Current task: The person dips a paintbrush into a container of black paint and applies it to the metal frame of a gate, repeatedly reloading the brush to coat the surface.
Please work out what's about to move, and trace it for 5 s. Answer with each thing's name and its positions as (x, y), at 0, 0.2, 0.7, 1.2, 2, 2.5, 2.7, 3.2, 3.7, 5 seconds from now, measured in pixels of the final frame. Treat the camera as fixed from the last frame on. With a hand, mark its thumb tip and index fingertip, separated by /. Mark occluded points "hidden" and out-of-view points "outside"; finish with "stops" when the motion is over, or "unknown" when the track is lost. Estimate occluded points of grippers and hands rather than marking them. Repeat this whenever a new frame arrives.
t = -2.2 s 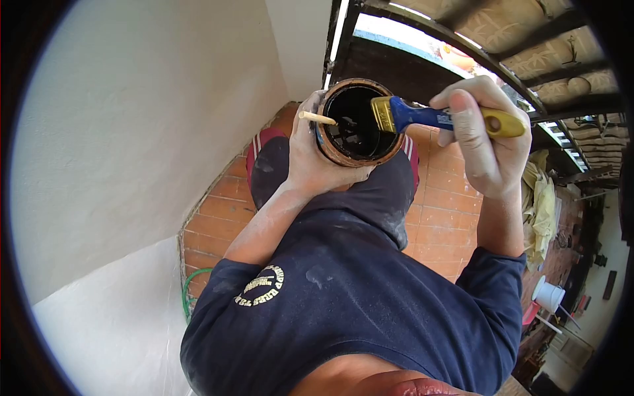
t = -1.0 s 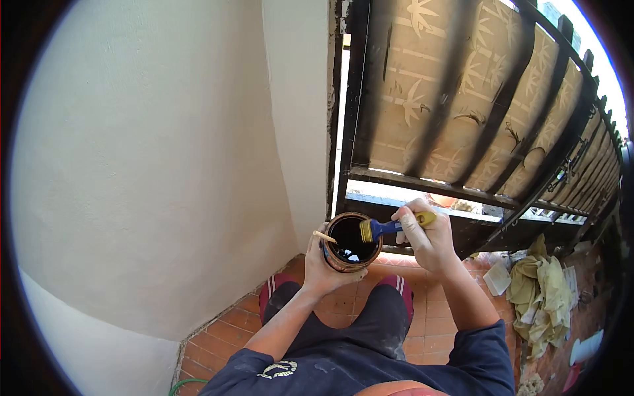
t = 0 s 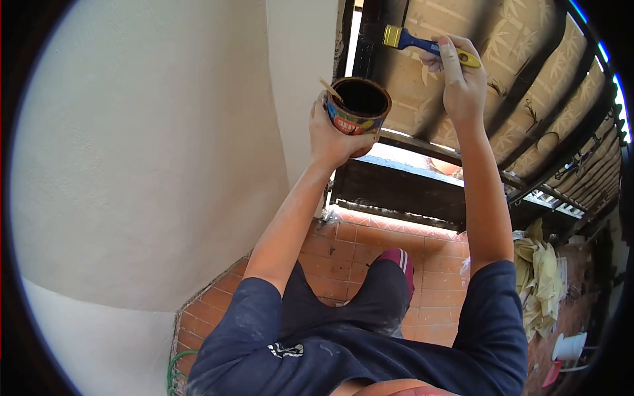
open can of black paint with stir stick: (358, 109) (355, 110) (329, 177) (314, 211) (309, 222) (312, 229) (315, 229) (316, 224) (323, 202) (326, 179)
blue and yellow paintbrush: (421, 44) (410, 37) (395, 59) (410, 31) (421, 40) (394, 75) (424, 39) (380, 115) (390, 103) (389, 102)
left hand: (372, 136)/(337, 95) (369, 140)/(333, 99) (348, 204)/(318, 169) (333, 235)/(302, 204) (328, 248)/(300, 214) (331, 255)/(304, 220) (335, 257)/(306, 221) (342, 251)/(309, 213) (344, 230)/(314, 192) (341, 207)/(322, 171)
right hand: (443, 40)/(433, 38) (420, 36)/(419, 34) (397, 69)/(400, 61) (416, 35)/(419, 27) (425, 47)/(427, 41) (394, 75)/(400, 73) (416, 39)/(422, 38) (380, 120)/(383, 115) (394, 111)/(396, 106) (391, 100)/(393, 98)

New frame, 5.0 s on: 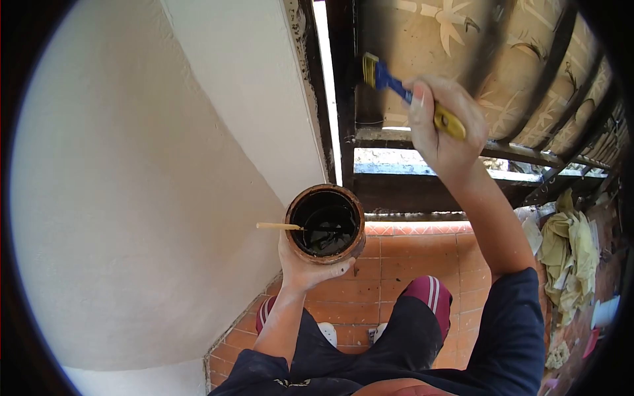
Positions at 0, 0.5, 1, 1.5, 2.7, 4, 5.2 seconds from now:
open can of black paint with stir stick: (325, 224) (319, 239) (319, 253) (300, 258) (305, 266) (300, 269) (310, 267)
blue and yellow paintbrush: (403, 92) (379, 119) (382, 129) (370, 178) (374, 159) (364, 193) (394, 211)
left hand: (353, 262)/(318, 210) (345, 273)/(312, 224) (340, 287)/(311, 241) (321, 290)/(292, 246) (329, 298)/(294, 255) (323, 301)/(290, 259) (329, 296)/(299, 254)
right hand: (406, 87)/(410, 84) (387, 134)/(388, 127) (384, 127)/(388, 125) (375, 183)/(375, 181) (372, 159)/(374, 156) (367, 197)/(368, 197) (429, 189)/(421, 180)

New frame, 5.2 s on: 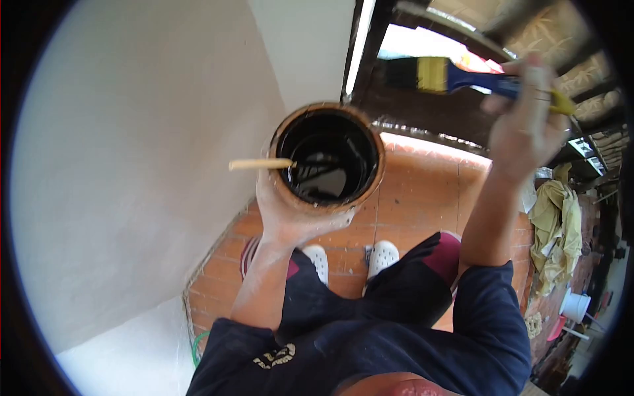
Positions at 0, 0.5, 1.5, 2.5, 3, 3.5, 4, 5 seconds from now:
open can of black paint with stir stick: (327, 158) (363, 184) (368, 184) (354, 171) (347, 171) (341, 170) (343, 170) (377, 97)
blue and yellow paintbrush: (475, 81) (442, 162) (413, 156) (436, 173) (449, 168) (462, 167) (456, 165) (480, 72)
left hand: (353, 206)/(309, 140) (374, 228)/(324, 149) (380, 232)/(326, 149) (373, 218)/(317, 140) (365, 216)/(304, 140) (364, 219)/(311, 143) (364, 216)/(311, 140) (395, 135)/(358, 76)
right hand: (535, 60)/(515, 52) (504, 122)/(476, 103) (403, 123)/(409, 126) (438, 148)/(442, 147) (446, 150)/(448, 146) (460, 146)/(459, 147) (461, 135)/(458, 138) (524, 95)/(499, 79)

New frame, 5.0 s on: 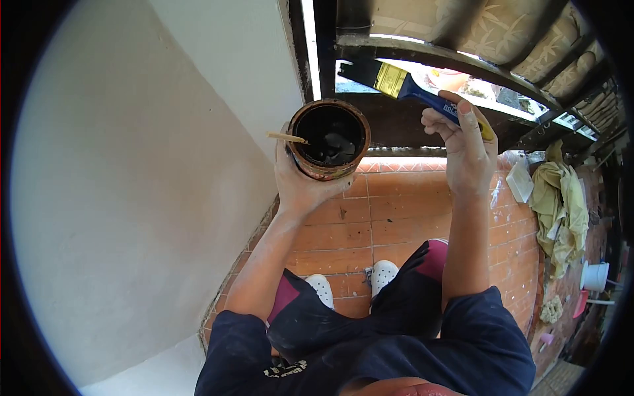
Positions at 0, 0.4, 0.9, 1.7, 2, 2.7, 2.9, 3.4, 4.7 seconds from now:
open can of black paint with stir stick: (329, 140) (319, 141) (298, 144) (279, 151) (277, 152) (280, 150) (277, 152) (273, 155) (270, 164)
blue and yellow paintbrush: (418, 93) (384, 84) (381, 97) (446, 113) (353, 106) (366, 105) (341, 124) (363, 97) (359, 107)
left hand: (352, 171)/(309, 124) (342, 173)/(299, 125) (325, 179)/(278, 132) (308, 185)/(272, 146) (310, 190)/(267, 145) (311, 190)/(267, 145) (306, 187)/(265, 148) (305, 194)/(255, 148) (299, 202)/(259, 158)
right hand: (466, 103)/(441, 93) (407, 102)/(400, 88) (385, 118)/(389, 103) (452, 132)/(452, 119) (359, 122)/(361, 107) (370, 121)/(375, 108) (347, 135)/(350, 125) (362, 105)/(364, 96) (357, 113)/(363, 107)

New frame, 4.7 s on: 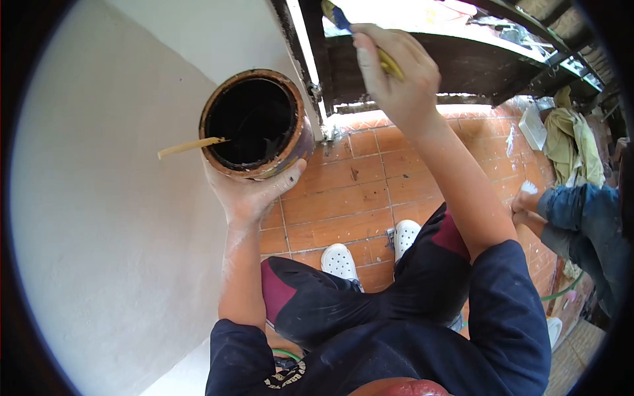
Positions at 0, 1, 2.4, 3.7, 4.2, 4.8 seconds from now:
open can of black paint with stir stick: (257, 125) (252, 124) (274, 123) (270, 141) stops
blue and yellow paintbrush: (355, 33) (430, 18) (447, 16) (432, 19) (530, 54) (417, 6)
left hand: (299, 163)/(243, 121) (298, 161)/(238, 117) (306, 158)/(258, 114) (296, 177)/(258, 135) (294, 176)/(256, 135) (294, 183)/(256, 143)
right hand: (354, 41)/(360, 32) (434, 26)/(437, 16) (461, 18)/(449, 15) (466, 25)/(434, 18) (547, 72)/(530, 57) (442, 12)/(416, 7)

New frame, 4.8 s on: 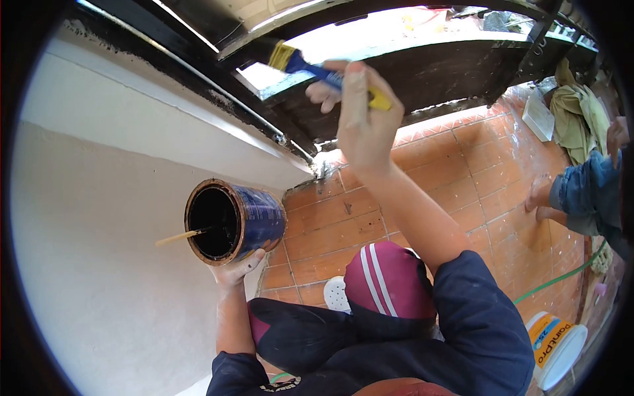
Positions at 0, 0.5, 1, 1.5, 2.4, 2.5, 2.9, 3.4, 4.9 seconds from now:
open can of black paint with stir stick: (234, 222) (231, 225) (224, 224) (221, 223) (221, 222) (222, 222) (226, 219) (222, 222) (225, 226)
blue and yellow paintbrush: (317, 71) (473, 60) (337, 134) (317, 103) (339, 136) (366, 145) (413, 151) (411, 163) (263, 106)
right hand: (346, 67)/(321, 69) (504, 87)/(482, 68) (359, 111)/(344, 126) (260, 59)/(287, 67) (313, 95)/(317, 105) (335, 111)/(347, 123) (400, 155)/(404, 156) (404, 136)/(423, 156) (279, 102)/(266, 95)

